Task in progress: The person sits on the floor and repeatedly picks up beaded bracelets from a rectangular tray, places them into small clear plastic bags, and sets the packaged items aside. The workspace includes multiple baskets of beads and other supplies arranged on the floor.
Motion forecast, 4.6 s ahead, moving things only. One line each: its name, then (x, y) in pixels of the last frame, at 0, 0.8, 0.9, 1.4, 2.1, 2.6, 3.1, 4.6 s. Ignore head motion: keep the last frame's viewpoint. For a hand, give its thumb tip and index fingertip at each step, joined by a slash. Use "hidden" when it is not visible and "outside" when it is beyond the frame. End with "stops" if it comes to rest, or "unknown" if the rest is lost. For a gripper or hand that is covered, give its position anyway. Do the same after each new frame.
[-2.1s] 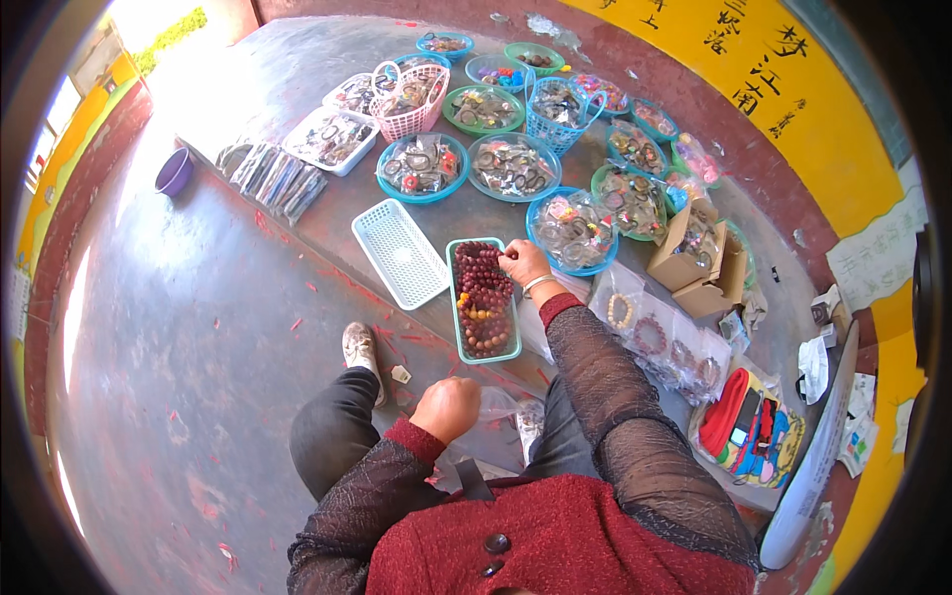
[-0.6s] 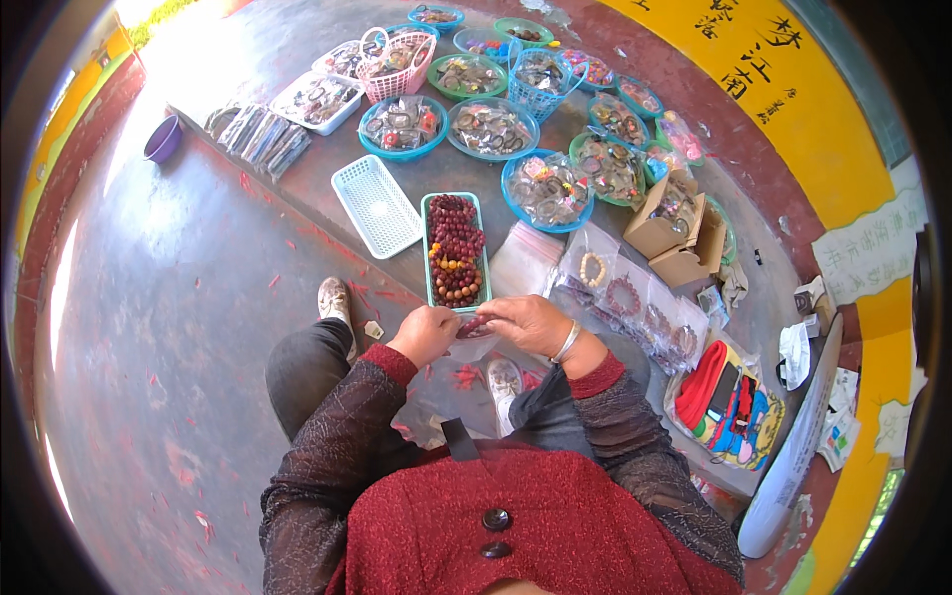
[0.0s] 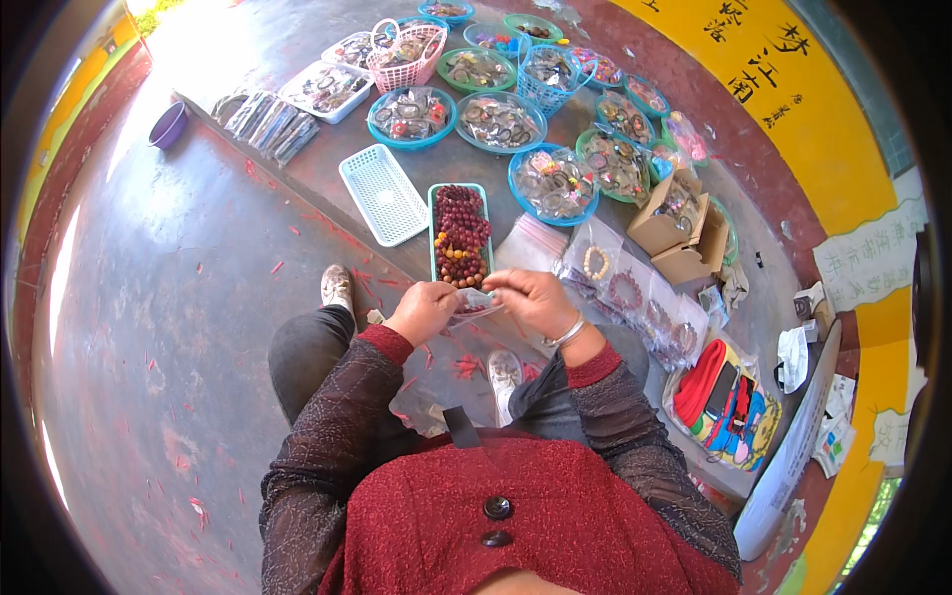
dark red bead bracelet: (472, 308) (466, 310) (467, 305) (484, 300) (450, 302) (452, 305) (457, 311) (625, 292)
small clear zip bag: (470, 312) (469, 292) (470, 287) (494, 264) (450, 274) (450, 275) (447, 277) (628, 284)
left hand: (458, 296)/(463, 302) (443, 267)/(447, 280) (442, 266)/(446, 279) (472, 304)/(485, 294) (440, 276)/(449, 278) (428, 269)/(443, 267) (398, 251)/(411, 237) (430, 266)/(443, 268)
right hand: (502, 297)/(488, 279) (493, 275)/(474, 280) (498, 270)/(476, 278) (538, 235)/(507, 234) (477, 291)/(467, 283) (478, 290)/(465, 275) (469, 300)/(459, 285) (638, 292)/(638, 294)

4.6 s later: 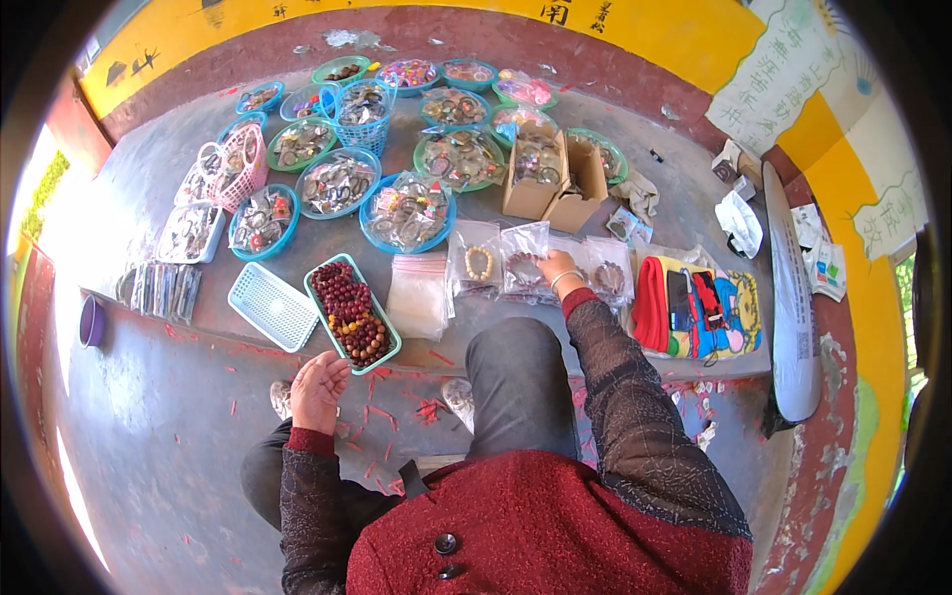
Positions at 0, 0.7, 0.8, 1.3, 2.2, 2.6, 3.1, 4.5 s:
small clear zip bag: hidden hidden hidden hidden (413, 290) (419, 287) (412, 297) (342, 371)
left hand: (316, 361)/(329, 356) (290, 358)/(303, 371) (283, 362)/(297, 372) (292, 362)/(306, 362) (299, 361)/(312, 368) (303, 358)/(316, 363) (304, 361)/(318, 365) (317, 365)/(318, 353)
right hand: (538, 262)/(540, 262) (418, 233)/(431, 236) (396, 266)/(403, 265) (418, 325)/(420, 312) (422, 315)/(424, 314) (427, 306)/(426, 304) (416, 302)/(422, 298) (373, 400)/(364, 385)

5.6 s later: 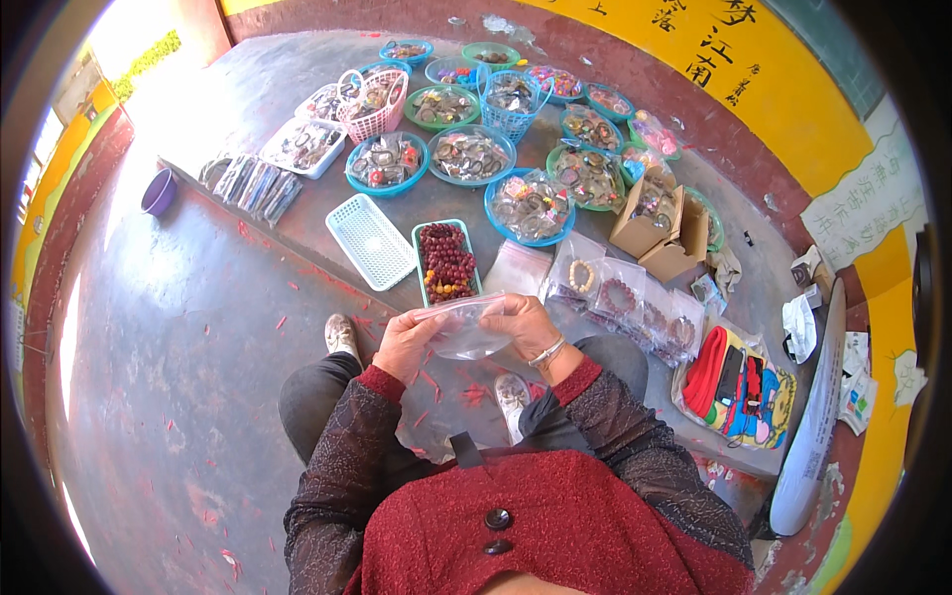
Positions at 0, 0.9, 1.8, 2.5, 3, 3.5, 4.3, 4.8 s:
small clear zip bag: (466, 327) (453, 335) (462, 325) (457, 311) (459, 309) (459, 307) (463, 329) (460, 341)
left hand: (440, 319)/(450, 315) (454, 337)/(449, 329) (438, 317)/(426, 299) (428, 317)/(429, 319) (423, 312)/(432, 314) (421, 306)/(434, 307) (462, 338)/(455, 315) (441, 335)/(441, 328)
right hand: (485, 324)/(483, 316) (479, 338)/(473, 329) (493, 307)/(485, 320) (500, 305)/(480, 310) (494, 312)/(478, 304) (508, 289)/(480, 293) (479, 340)/(468, 326) (465, 365)/(463, 362)

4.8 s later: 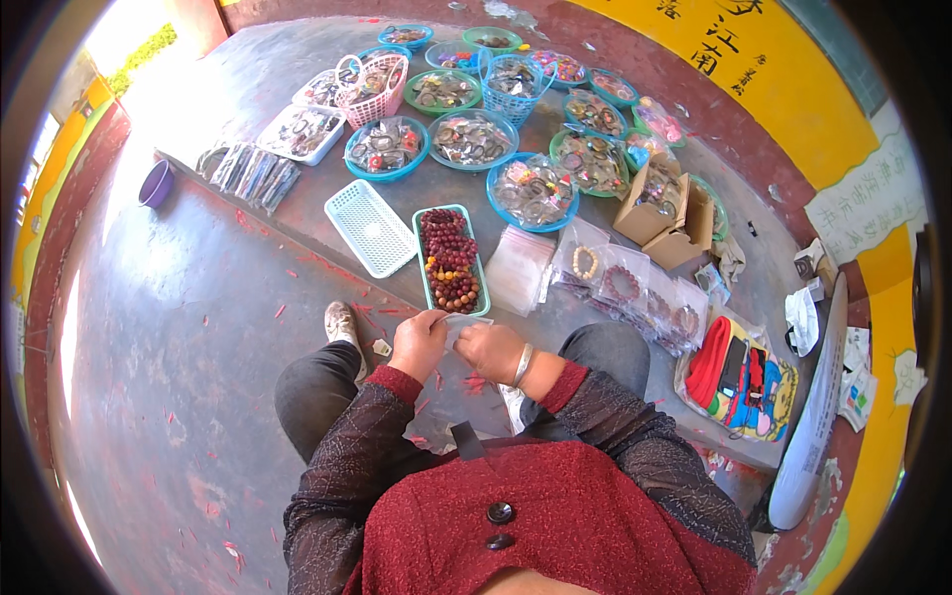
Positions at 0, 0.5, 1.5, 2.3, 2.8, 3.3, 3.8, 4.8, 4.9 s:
small clear zip bag: (463, 329) (454, 321) (458, 325) (454, 324) (456, 323) (448, 333) (442, 321) (455, 292) (458, 283)
dark red bead bracelet: hidden (458, 255) (480, 203) (477, 281) (457, 314) (451, 321) (448, 317) (456, 305) (463, 301)
left hand: (442, 323)/(443, 316) (431, 321)/(433, 315) (436, 326)/(438, 322) (433, 316)/(436, 317) (440, 319)/(442, 312) (444, 317)/(445, 321) (434, 308)/(438, 313) (418, 290)/(423, 270) (437, 303)/(443, 278)
right hand: (467, 354)/(466, 350) (472, 260)/(469, 248) (505, 185)/(483, 182) (485, 274)/(471, 272) (472, 310)/(462, 303) (459, 325)/(452, 316) (479, 296)/(465, 278) (478, 263)/(460, 266) (495, 247)/(469, 255)

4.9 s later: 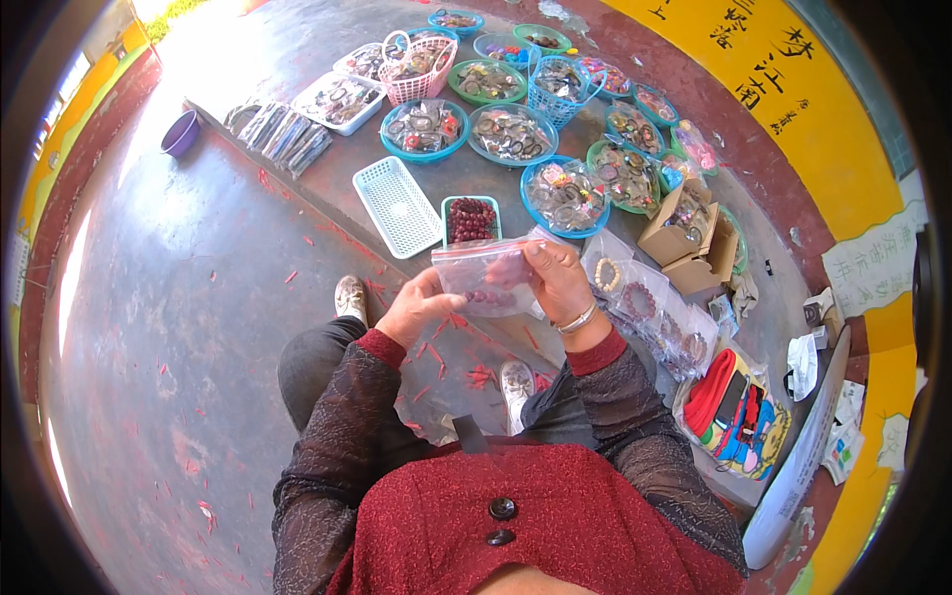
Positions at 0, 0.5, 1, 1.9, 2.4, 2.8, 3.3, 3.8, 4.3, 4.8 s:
small clear zip bag: (488, 278) (446, 241) (493, 255) (670, 323) stops
dark red bead bracelet: (489, 296) (459, 279) (494, 285) (667, 328) stops
left hand: (461, 295)/(469, 269) (432, 272)/(448, 260) (451, 286)/(465, 282) (469, 296)/(476, 298) (471, 305)/(476, 305) (465, 302)/(471, 302) (342, 181)/(356, 195) (372, 187)/(384, 196) (373, 191)/(385, 199) (381, 187)/(394, 197)
right hand: (531, 247)/(502, 251) (494, 262)/(476, 254) (529, 271)/(518, 260) (673, 336)/(669, 335) (684, 344)/(689, 337) (675, 329)/(676, 324) (563, 235)/(558, 238) (530, 294)/(534, 288) (528, 296)/(530, 288) (546, 283)/(546, 285)

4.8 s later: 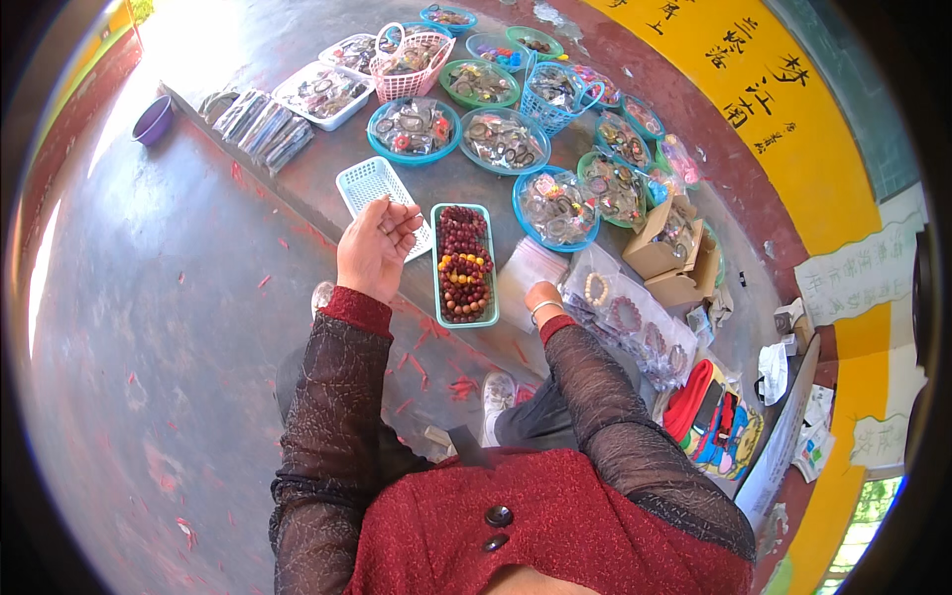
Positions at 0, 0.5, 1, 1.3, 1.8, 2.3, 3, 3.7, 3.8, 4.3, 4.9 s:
small clear zip bag: (531, 278) (531, 278) (531, 278) (525, 276) (519, 277) (481, 294) (496, 312) (477, 297) (479, 297) (492, 307) (504, 306)
left hand: (382, 199)/(396, 211) (385, 202)/(400, 213) (389, 207)/(401, 219) (385, 207)/(400, 220) (417, 224)/(436, 237) (480, 266)/(488, 270) (473, 307)/(481, 297) (493, 299)/(485, 305) (494, 300)/(488, 306) stops
right hand: (529, 294)/(529, 296) (519, 303)/(518, 301) (513, 308)/(515, 304) (516, 301)/(516, 300) (531, 280)/(530, 274) (484, 346)/(486, 338) (515, 316)/(508, 311) (501, 314)/(506, 308) (502, 314)/(507, 308) (505, 309)/(499, 308) (510, 305)/(502, 309)

